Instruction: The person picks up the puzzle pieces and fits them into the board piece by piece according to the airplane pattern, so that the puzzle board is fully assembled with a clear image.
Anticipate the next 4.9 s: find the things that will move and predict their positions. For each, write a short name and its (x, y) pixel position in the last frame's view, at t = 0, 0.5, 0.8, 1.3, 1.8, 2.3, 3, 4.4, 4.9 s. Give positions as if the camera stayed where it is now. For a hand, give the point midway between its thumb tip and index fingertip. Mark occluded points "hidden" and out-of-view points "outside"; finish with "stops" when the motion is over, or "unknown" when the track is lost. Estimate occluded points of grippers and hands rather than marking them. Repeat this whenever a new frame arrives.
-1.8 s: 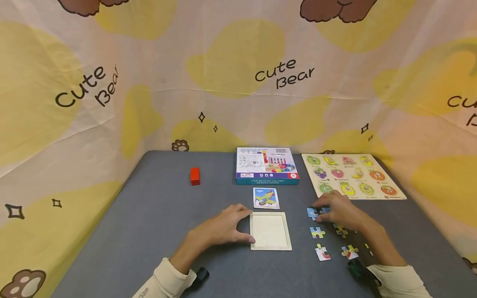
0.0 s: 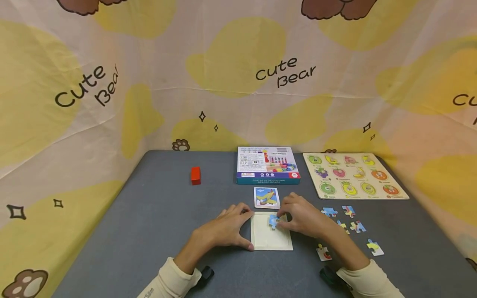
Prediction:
blue sky corner puzzle piece: (274, 221) (259, 221) stops
blue sky edge puzzle piece: (329, 212) (329, 212) (329, 212) (329, 212) (329, 212) (329, 212) (329, 212) (328, 212) (316, 212)
right hand: (275, 224) (261, 224) (260, 223) (259, 221) (261, 218) (280, 209) (317, 210) (328, 215) (315, 215)

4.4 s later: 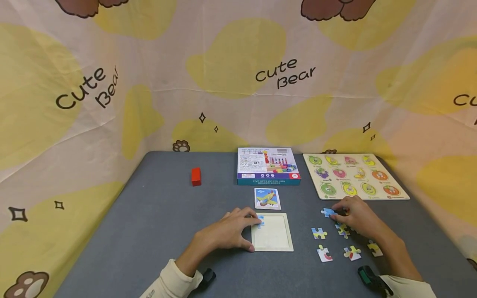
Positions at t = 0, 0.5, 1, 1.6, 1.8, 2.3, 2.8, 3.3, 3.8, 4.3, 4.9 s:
blue sky edge puzzle piece: (329, 213) (316, 212) (295, 218) (272, 219) stops
right hand: (329, 215) (316, 216) (295, 221) (273, 221) (270, 221) (269, 221) (268, 222) (268, 220) (269, 218) (291, 210) (332, 212)

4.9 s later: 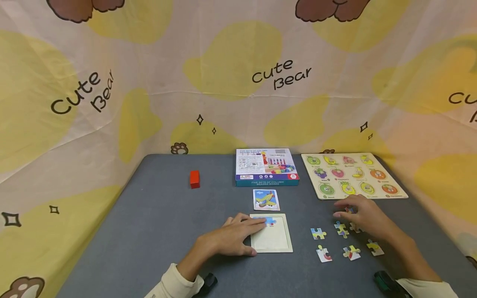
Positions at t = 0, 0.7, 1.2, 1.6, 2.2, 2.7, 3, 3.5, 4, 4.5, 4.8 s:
blue corner puzzle piece with red airplane tail: (348, 210) (348, 211) (348, 211) (349, 211) (350, 210) (336, 209) (316, 214) (291, 218) (280, 222) stops
right hand: (331, 212) (349, 210) (348, 212) (348, 213) (349, 215) (336, 214) (316, 217) (292, 221) (281, 223) stops

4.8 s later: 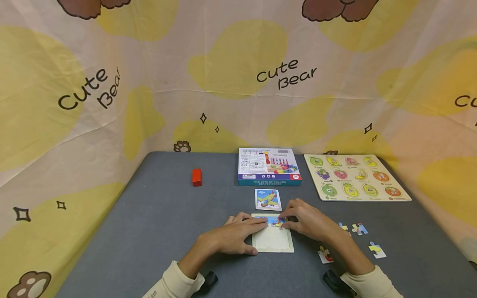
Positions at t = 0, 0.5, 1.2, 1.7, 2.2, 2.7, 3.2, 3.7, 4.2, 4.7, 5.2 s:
blue and yellow edge puzzle piece: (320, 234) (320, 234) (320, 234) (320, 234) (319, 235) (319, 235) (319, 234) (314, 232) (295, 230) (273, 233) (262, 233)
left hand: (262, 238) (263, 238) (272, 239) (271, 239) (268, 238) (259, 237) stops
right hand: (279, 223) (277, 224) (280, 222) (305, 231) (318, 238) (317, 239) (318, 240) (312, 237) (294, 234) (275, 234) (264, 234)

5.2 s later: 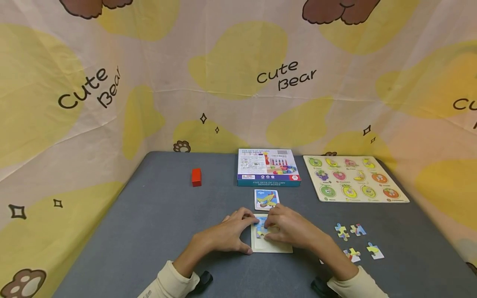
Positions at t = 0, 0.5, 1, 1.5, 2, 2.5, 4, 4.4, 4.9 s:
right hand: (263, 234) (260, 234) (260, 234) (259, 234) (261, 232) (265, 231) (338, 233) stops

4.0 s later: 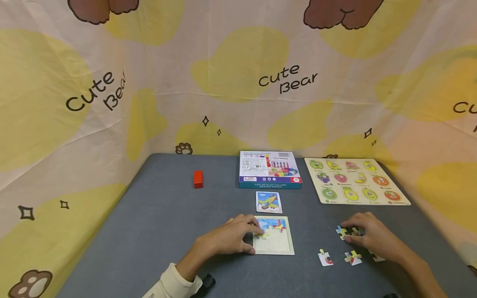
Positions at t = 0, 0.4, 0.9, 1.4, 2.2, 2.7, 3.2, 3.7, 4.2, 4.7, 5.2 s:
yellow and blue four-tab puzzle piece: (342, 233) (343, 234) (343, 232) (343, 233) (305, 226) (284, 229) (273, 233) stops
right hand: (339, 235) (342, 236) (342, 237) (342, 237) (305, 230) (285, 231) (274, 234) (271, 234) stops

